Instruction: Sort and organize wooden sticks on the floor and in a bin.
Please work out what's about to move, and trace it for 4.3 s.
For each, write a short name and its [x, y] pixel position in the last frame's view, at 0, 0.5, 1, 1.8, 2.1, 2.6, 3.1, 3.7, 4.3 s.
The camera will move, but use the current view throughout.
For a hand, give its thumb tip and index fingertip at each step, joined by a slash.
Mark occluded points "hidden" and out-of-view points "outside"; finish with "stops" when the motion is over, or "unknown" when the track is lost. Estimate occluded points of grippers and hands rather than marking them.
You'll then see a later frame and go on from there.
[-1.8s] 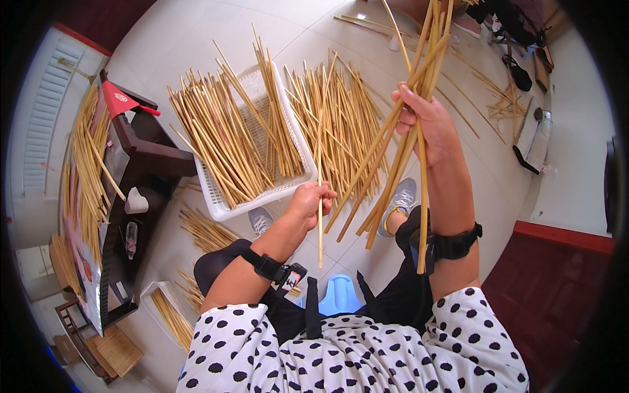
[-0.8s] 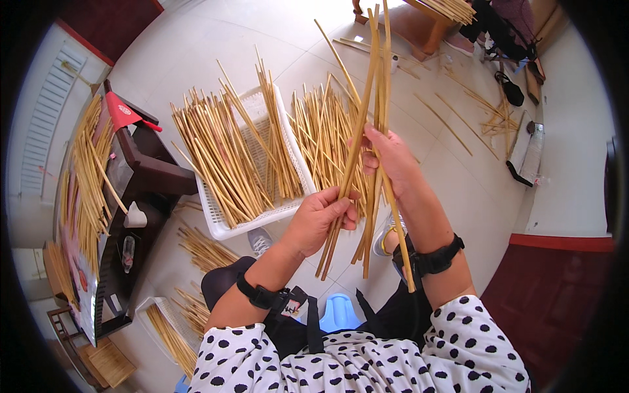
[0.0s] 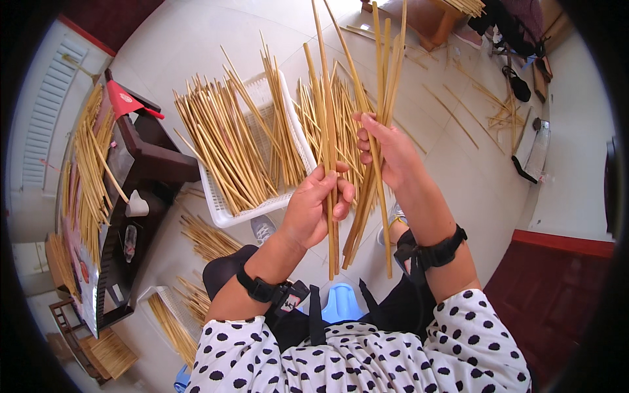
bundle of wooden sticks: [374, 142] [353, 145] [380, 140] [401, 134] [379, 143] [355, 155] [317, 156] [274, 150] [283, 146]
pale wooden stick: hidden hidden hidden hidden hidden hidden [333, 121] [343, 159] hidden
left hand: [332, 171]/[343, 169] [362, 193]/[350, 188] [329, 172]/[341, 173] [327, 166]/[328, 167] [343, 177]/[351, 179] [352, 195]/[355, 197] [329, 174]/[329, 175] [291, 164]/[294, 161] [304, 168]/[307, 165]
right hand: [365, 115]/[358, 119] [347, 130]/[344, 135] [375, 121]/[366, 125] [397, 113]/[389, 114] [380, 118]/[371, 119] [358, 121]/[347, 127] [330, 150]/[328, 150] [341, 163]/[339, 163] [329, 141]/[332, 133]

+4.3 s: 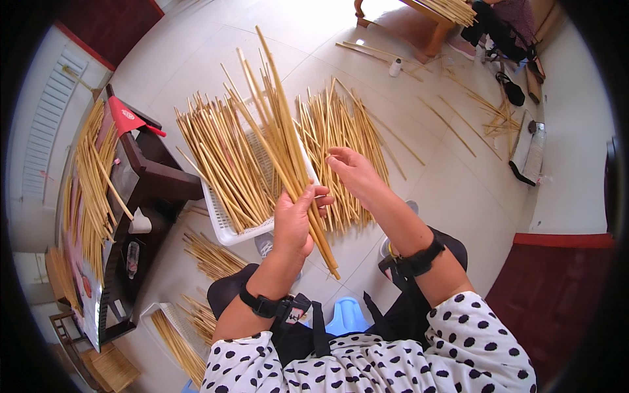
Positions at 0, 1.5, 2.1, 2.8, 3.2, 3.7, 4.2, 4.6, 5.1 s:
bundle of wooden sticks: [289, 165] [300, 183] [318, 179] [332, 171] [341, 185] [335, 180] [335, 179] [345, 183] [389, 162]
long wooden stick: hidden [353, 152] [389, 137] [367, 148] [358, 157] [353, 152] hidden hidden hidden
wooden stick: hidden hidden hidden hidden hidden hidden hidden [299, 180] [320, 205]
left hand: [310, 186]/[312, 183] [317, 190]/[317, 190] [327, 187]/[330, 191] [337, 187]/[352, 189] [338, 194]/[358, 198] [329, 193]/[347, 198] [326, 190]/[341, 193] [308, 183]/[321, 177] [330, 202]/[326, 186]
right hand: [332, 159]/[335, 151] [347, 157]/[342, 154] [388, 135]/[382, 130] [361, 154]/[358, 156] [349, 153]/[344, 159] [341, 159]/[339, 161] [333, 171]/[336, 172] [335, 177]/[334, 182] [371, 145]/[369, 150]

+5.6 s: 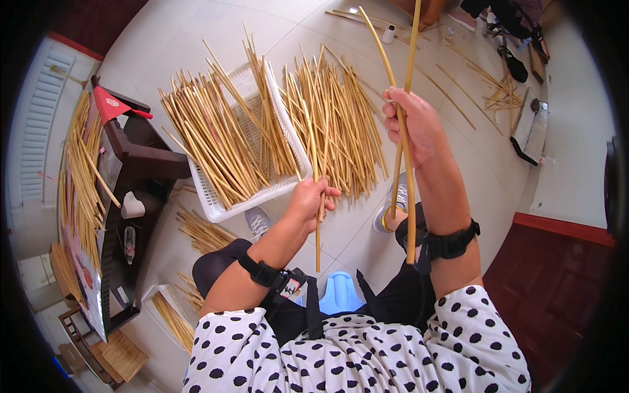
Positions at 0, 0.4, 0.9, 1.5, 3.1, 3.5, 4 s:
bundle of wooden sticks: [404, 128] [412, 126] [400, 126] [398, 124] [383, 128] [341, 138] [325, 147]
wooden stick: [316, 182] [307, 152] [300, 158] [270, 143] [296, 137] [297, 148] [304, 143]
left hand: [325, 176]/[332, 177] [311, 155]/[315, 150] [305, 157]/[309, 155] [272, 161]/[271, 161] [316, 137]/[321, 137] [318, 141]/[324, 149] [322, 156]/[333, 160]
right hand: [394, 92]/[391, 97] [402, 89]/[397, 96] [390, 94]/[386, 99] [388, 91]/[383, 96] [374, 90]/[367, 96] [326, 113]/[323, 122] [335, 108]/[325, 118]

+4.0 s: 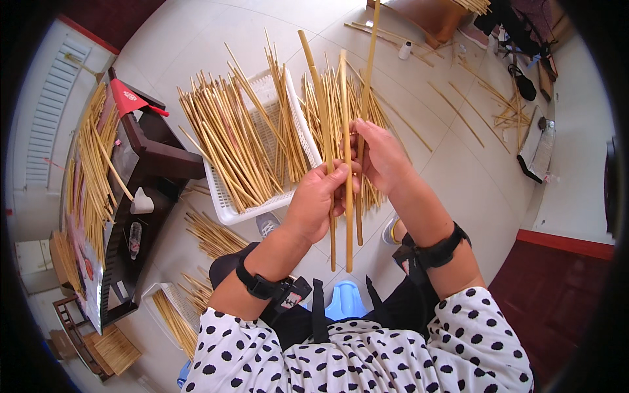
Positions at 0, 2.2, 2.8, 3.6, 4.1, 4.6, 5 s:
bundle of wooden sticks: [347, 157] [341, 174] [370, 184] [376, 168] [392, 171] [400, 218] [340, 267]
left hand: [345, 166]/[354, 170] [338, 162]/[353, 173] [368, 204]/[380, 219] [368, 208]/[372, 225] [383, 216]/[384, 230] [373, 293]/[370, 278] [328, 333]/[329, 320]
right hand: [357, 122]/[347, 131] [336, 144]/[324, 158] [383, 110]/[375, 112] [410, 99]/[388, 107] [424, 99]/[410, 112] [455, 119]/[432, 137] [402, 148]/[369, 189]

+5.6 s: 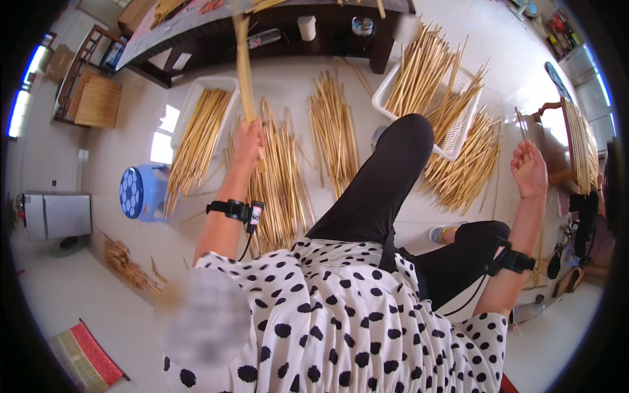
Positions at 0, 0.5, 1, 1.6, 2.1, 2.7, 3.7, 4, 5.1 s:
bundle of wooden sticks: [246, 88] [259, 171] hidden hidden hidden hidden hidden hidden hidden
bundle of wooden sticks: hidden hidden hidden hidden [458, 107] [458, 107] [462, 107] [475, 83] [529, 140]
left hand: [261, 125]/[262, 127] [264, 202]/[264, 204] [256, 206]/[252, 205] [283, 132]/[278, 128] [451, 49]/[443, 45] [450, 131]/[443, 120] [453, 129]/[450, 127] [472, 107]/[471, 110] [517, 149]/[515, 151]
right hand: [531, 145]/[524, 141] [526, 144]/[522, 142] [528, 151]/[525, 150] [537, 156]/[534, 154] [533, 150]/[533, 150] [528, 159]/[526, 159] [527, 160]/[525, 161] [527, 154]/[525, 154] [530, 137]/[528, 135]

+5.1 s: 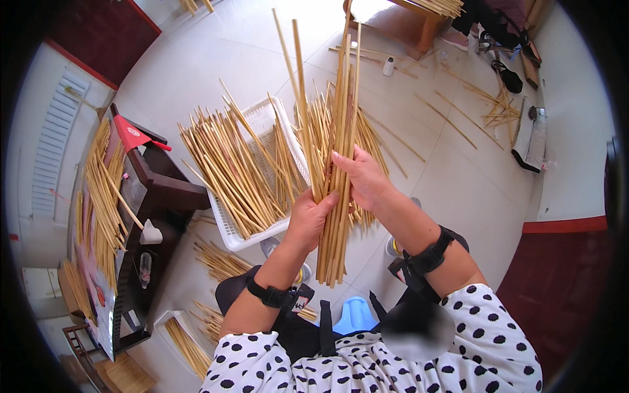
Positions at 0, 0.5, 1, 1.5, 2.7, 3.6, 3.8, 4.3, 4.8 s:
bundle of wooden sticks: [336, 167] [347, 180] [355, 167] [363, 157] [358, 167] [363, 174] [362, 179] [366, 177] [377, 168]
small bunch of wooden sticks: hidden [300, 168] [165, 257] [225, 330] [239, 255] [325, 197] [329, 197] [321, 193] [299, 194]
left hand: [336, 192]/[339, 186] [322, 185]/[322, 190] [168, 242]/[171, 228] [264, 365]/[262, 366] [249, 257]/[259, 240] [331, 191]/[346, 197] [337, 195]/[352, 207] [334, 195]/[342, 203] [315, 192]/[323, 194]
right hand: [337, 152]/[333, 152] [344, 152]/[344, 153] [350, 137]/[349, 136] [354, 138]/[352, 132] [348, 146]/[344, 148] [353, 151]/[353, 149] [350, 153]/[351, 155] [354, 147]/[350, 154] [369, 133]/[363, 137]

